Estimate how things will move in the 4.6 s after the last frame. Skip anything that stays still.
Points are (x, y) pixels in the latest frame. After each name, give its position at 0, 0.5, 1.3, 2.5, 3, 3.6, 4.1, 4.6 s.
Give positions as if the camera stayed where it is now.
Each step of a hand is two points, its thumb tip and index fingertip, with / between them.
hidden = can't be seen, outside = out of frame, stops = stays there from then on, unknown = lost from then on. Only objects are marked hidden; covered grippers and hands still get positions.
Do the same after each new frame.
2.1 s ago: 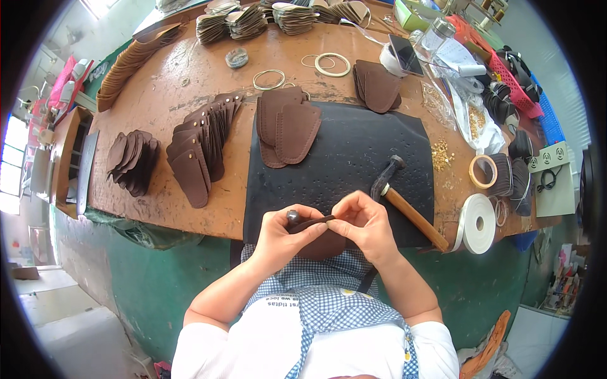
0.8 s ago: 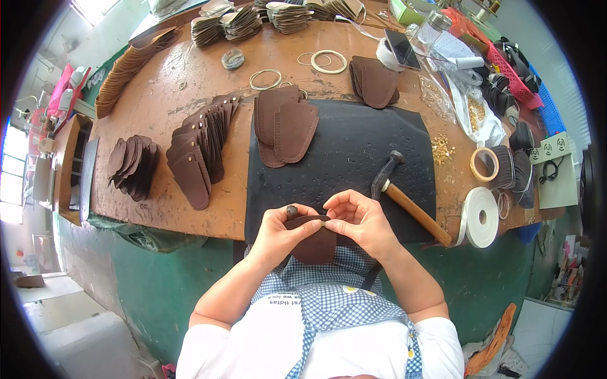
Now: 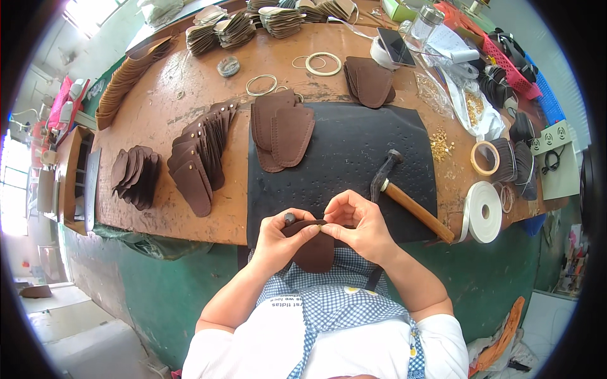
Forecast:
brown leather piece: (313, 247) (314, 250) (311, 250) (296, 199) stops
left hand: (316, 228)/(312, 224) (317, 227)/(316, 221) (315, 226)/(316, 225) (300, 238)/(315, 222) (302, 246)/(319, 219) stops
right hand: (322, 229)/(327, 214) (327, 226)/(334, 211) (327, 230)/(331, 212) (443, 119)/(444, 120) (332, 210)/(327, 206) (326, 216)/(324, 212) (324, 213)/(326, 210) (346, 202)/(343, 194)

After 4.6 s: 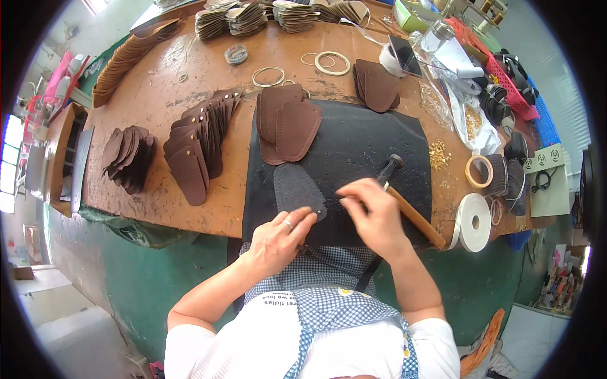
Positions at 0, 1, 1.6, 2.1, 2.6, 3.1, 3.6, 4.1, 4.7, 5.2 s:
wooden-handled hammer: (399, 201) (409, 203) (394, 198) (393, 197) (455, 170) (386, 172) (405, 194) stops
metal rivet punch: hidden (286, 182) (282, 165) (321, 158) (330, 165) (331, 166) hidden hidden hidden (292, 189)
brown leather piece: (298, 192) (328, 197) (328, 197) (328, 197) (328, 197) (328, 197) (329, 195) (215, 174) (193, 171) (193, 171)
brown leather piece: (298, 131) (298, 131) (298, 131) (298, 131) (298, 131) (298, 131) (298, 131) (298, 131) (293, 135) (320, 214)
small brass rivet: hidden (332, 171) (332, 171) hidden hidden hidden (335, 172) (221, 148) (200, 142) (200, 142)
left hand: (298, 241)/(314, 220) (295, 176)/(290, 161) (294, 169)/(295, 160) (327, 165)/(324, 161) (336, 172)/(327, 167) (339, 172)/(328, 170) (309, 173)/(310, 160) (201, 166)/(195, 159) (297, 118)/(288, 102) (322, 198)/(321, 187)
right hand: (346, 201)/(344, 193) (410, 216)/(412, 206) (391, 211)/(394, 194) (390, 211)/(392, 193) (440, 194)/(442, 171) (393, 198)/(389, 169) (403, 205)/(409, 193) (440, 169)/(442, 170) (438, 170)/(437, 167) (346, 196)/(345, 189)

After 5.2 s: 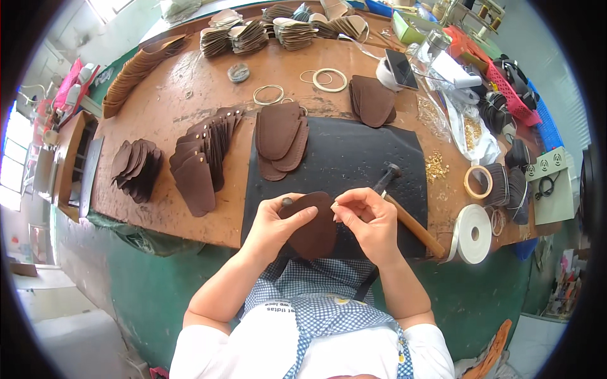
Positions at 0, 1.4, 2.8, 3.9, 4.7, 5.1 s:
metal rivet punch: (286, 203) (299, 212) (302, 219) (304, 218) hidden hidden
brown leather piece: (311, 226) (316, 246) (317, 253) (321, 245) (313, 173) (306, 178)
small brass rivet: (335, 206) (325, 220) hidden hidden hidden hidden
left hand: (313, 211)/(314, 201) (317, 219)/(319, 220) (321, 233)/(320, 230) (324, 228)/(321, 224) (312, 201)/(326, 192) (296, 226)/(316, 201)
right hand: (336, 210)/(336, 203) (329, 221)/(328, 210) (332, 230)/(327, 226) (332, 228)/(336, 205) (441, 149)/(442, 147) (430, 149)/(433, 149)

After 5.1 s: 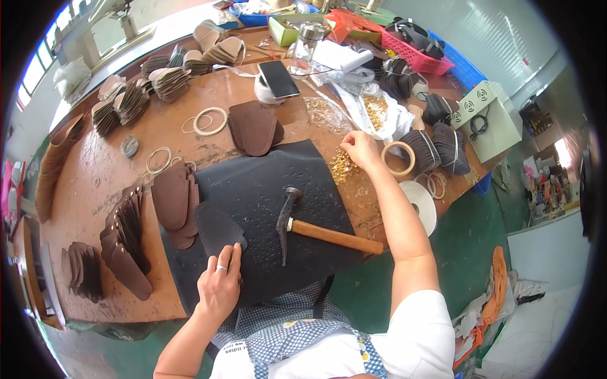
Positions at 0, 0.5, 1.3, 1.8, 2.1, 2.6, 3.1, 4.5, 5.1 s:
wooden-handled hammer: (315, 232) (315, 232) (315, 232) (315, 232) (315, 232) (314, 227) (316, 225) (255, 204) (310, 201)
metal rivet punch: hidden hidden hidden hidden hidden (191, 266) (198, 221) (226, 209) (205, 213)
brown leather piece: (219, 229) (224, 226) (227, 224) (225, 225) (227, 223) (219, 238) (229, 249) stops
left hand: (230, 275)/(236, 248) (238, 272)/(243, 244) (243, 272)/(248, 246) (243, 273)/(245, 249) (230, 265)/(229, 254) (194, 244)/(189, 238) (202, 226)/(200, 221) (233, 214)/(223, 218) (214, 212)/(214, 210)
right hand: (341, 145)/(344, 144) (283, 187)/(279, 182) (253, 235)/(248, 234) (250, 238)/(246, 232) (254, 238)/(251, 232) (324, 219)/(322, 215) (319, 234)/(319, 218) (262, 221)/(252, 203) (298, 219)/(292, 194)

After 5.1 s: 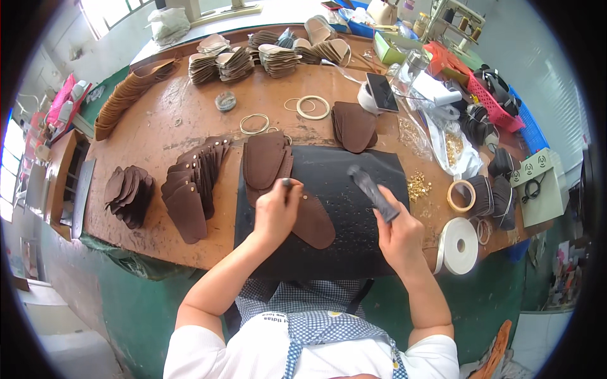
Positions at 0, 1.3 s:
wooden-handled hammer: (383, 205) (388, 238)
metal rivet punch: (285, 185) (263, 202)
brown leather piece: (312, 221) (291, 224)
left hand: (295, 187)/(295, 185) (271, 212)/(268, 205)
right hand: (374, 214)/(379, 191) (425, 192)/(425, 191)

